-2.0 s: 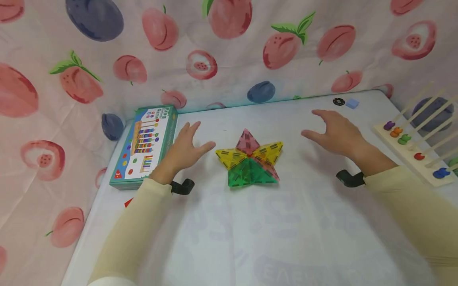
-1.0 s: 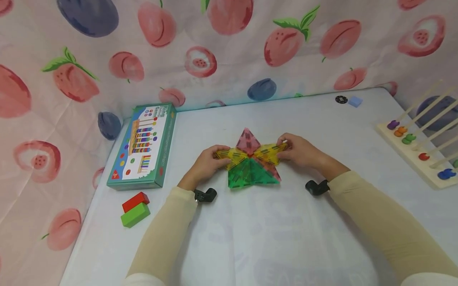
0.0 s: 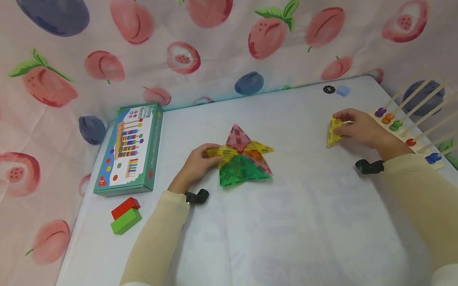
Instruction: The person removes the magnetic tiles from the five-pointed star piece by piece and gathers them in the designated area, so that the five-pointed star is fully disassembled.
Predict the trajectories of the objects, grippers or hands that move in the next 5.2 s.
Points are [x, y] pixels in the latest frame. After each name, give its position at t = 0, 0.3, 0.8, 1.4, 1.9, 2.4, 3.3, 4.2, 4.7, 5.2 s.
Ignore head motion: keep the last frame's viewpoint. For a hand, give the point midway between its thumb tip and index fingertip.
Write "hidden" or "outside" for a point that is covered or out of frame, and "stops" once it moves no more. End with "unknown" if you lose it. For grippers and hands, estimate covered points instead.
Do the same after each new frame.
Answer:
yellow triangular magnetic tile: [333, 132] [337, 124] stops
yellow triangular magnetic tile: [260, 147] [260, 147] [260, 147] [255, 146] [258, 141] [254, 141] [287, 129] [319, 133] [315, 124] [318, 121]
right hand: [333, 122] [337, 115] [316, 118] [260, 145] [263, 138] [259, 139] [289, 123] [322, 134] [319, 125] [322, 122]

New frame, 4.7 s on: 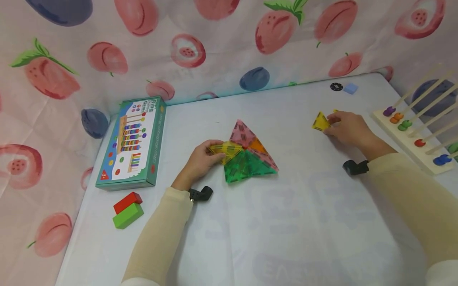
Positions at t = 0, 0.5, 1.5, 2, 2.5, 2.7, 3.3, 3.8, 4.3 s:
pink right-triangle magnetic tile: [266, 159] [266, 159] [266, 156] [315, 160] [367, 149] [369, 143] [376, 146] stops
dark green triangular magnetic tile: [259, 165] [259, 165] [259, 165] [259, 165] [259, 165] [259, 165] [259, 165] [257, 167] [297, 176]
right hand: [326, 124] [329, 120] [267, 155] [318, 158] [368, 145] [370, 140] [309, 153] [260, 168] [298, 174]

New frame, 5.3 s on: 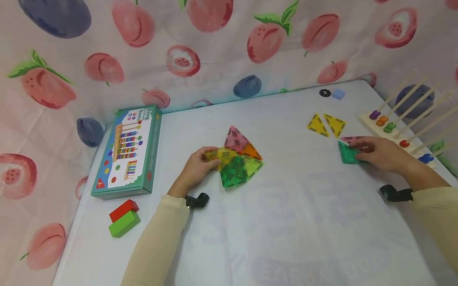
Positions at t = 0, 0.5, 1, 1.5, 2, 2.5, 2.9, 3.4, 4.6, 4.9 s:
dark green triangular magnetic tile: [227, 171] [227, 171] [236, 178] [256, 176] [260, 171] [313, 149] stops
dark green triangular magnetic tile: [238, 173] [238, 173] [246, 178] [262, 171] [260, 173] [258, 176] [258, 176] [256, 175] [309, 159] [308, 158]
yellow triangular magnetic tile: hidden hidden [224, 161] [229, 181] stops
yellow triangular magnetic tile: [225, 156] [225, 156] [224, 169] [238, 180] stops
pink right-triangle magnetic tile: [231, 138] [231, 138] [223, 146] [221, 165] [225, 166] stops
pink right-triangle magnetic tile: [240, 139] [240, 139] [232, 145] [224, 157] [228, 159] stops
lime green triangular magnetic tile: [252, 166] [252, 166] [253, 164] [251, 156] stops
orange triangular magnetic tile: [250, 151] [250, 151] [246, 151] [239, 153] stops
left hand: [221, 155] [221, 156] [219, 166] [211, 160] [222, 162] stops
right hand: [350, 150] [315, 157] [255, 167] [259, 164] [267, 162] [314, 146] [311, 142] [259, 177] [312, 156] [311, 155]

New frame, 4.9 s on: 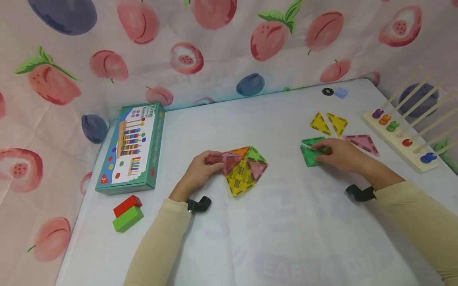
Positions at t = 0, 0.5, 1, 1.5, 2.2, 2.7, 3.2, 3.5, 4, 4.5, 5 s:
yellow triangular magnetic tile: [233, 180] [233, 180] [243, 182] [257, 175] [258, 173] [260, 168] [283, 141] [290, 121] [290, 116] stops
yellow triangular magnetic tile: [244, 179] [244, 179] [252, 180] hidden hidden hidden [259, 175] [259, 175] [259, 175] [255, 175] [272, 171]
pink right-triangle magnetic tile: [228, 164] [228, 164] [226, 181] [240, 183] stops
pink right-triangle magnetic tile: [231, 156] [231, 156] [222, 173] [232, 187] [234, 191] stops
lime green triangular magnetic tile: [255, 154] [255, 154] [241, 155] [234, 156] stops
small pink triangular magnetic tile: [258, 168] [258, 168] [252, 163] [247, 156] stops
orange triangular magnetic tile: [241, 151] [241, 151] [228, 160] [227, 167] stops
left hand: [225, 160] [225, 160] [220, 180] [229, 177] [241, 167] [241, 167] [241, 168] [239, 168] [239, 168] stops
right hand: [314, 153] [292, 164] [254, 180] [257, 164] [256, 161] [263, 160] [285, 137] [292, 116] [288, 126] [261, 178] [280, 170]

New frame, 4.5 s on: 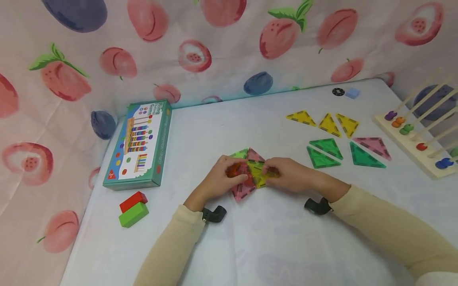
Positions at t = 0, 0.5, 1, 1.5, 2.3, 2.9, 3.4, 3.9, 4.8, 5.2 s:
yellow triangular magnetic tile: [260, 176] [278, 172] [293, 129] [296, 129] stops
pink right-triangle magnetic tile: [248, 185] [248, 185] [248, 185] [248, 185] [249, 189] [253, 193] [256, 187] [257, 186] [256, 181] [265, 163]
lime green triangular magnetic tile: [240, 154] [240, 154] [240, 154] [240, 154] [233, 157] [224, 163] stops
small pink triangular magnetic tile: [255, 156] [255, 156] [255, 156] [255, 156] [245, 156] [239, 159] stops
orange triangular magnetic tile: [233, 170] [234, 170] [234, 170] [234, 170] [229, 171] [231, 177] [230, 182] [228, 189] stops
red triangular magnetic tile: hidden [243, 170] [243, 171] [244, 170] [242, 178] [243, 181] [244, 184] [247, 185] [249, 187] [250, 187]
left hand: [248, 169] [248, 170] [248, 170] [248, 170] [241, 170] [243, 176] [241, 176] [245, 191] stops
right hand: [266, 179] [286, 172] [298, 131] [302, 129] [254, 170] [256, 178] [248, 187] [252, 187] [254, 182] [268, 165]

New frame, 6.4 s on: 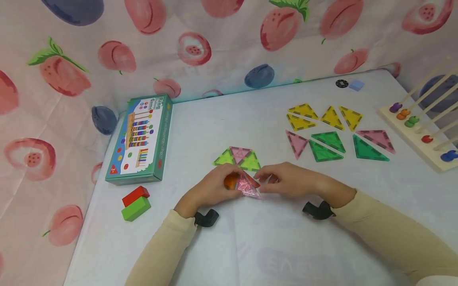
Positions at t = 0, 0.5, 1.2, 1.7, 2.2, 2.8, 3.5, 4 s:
pink right-triangle magnetic tile: [247, 188] [246, 185] [249, 183] [275, 148] [280, 140] [276, 142] stops
lime green triangular magnetic tile: [225, 157] [225, 157] [225, 157] [225, 157] [225, 157] [224, 161] [228, 153] [230, 146]
small pink triangular magnetic tile: [240, 153] [240, 153] [240, 153] [240, 153] [240, 153] [240, 153] [241, 148] [242, 143]
lime green triangular magnetic tile: [250, 162] [250, 162] [250, 162] [250, 162] [250, 162] [250, 162] [252, 164] [269, 167]
left hand: [245, 184] [239, 178] [241, 177] [240, 177] [240, 178] [235, 163] [239, 155] [240, 149]
right hand: [260, 183] [254, 189] [257, 187] [280, 156] [286, 148] [265, 167] [258, 175] [274, 177]

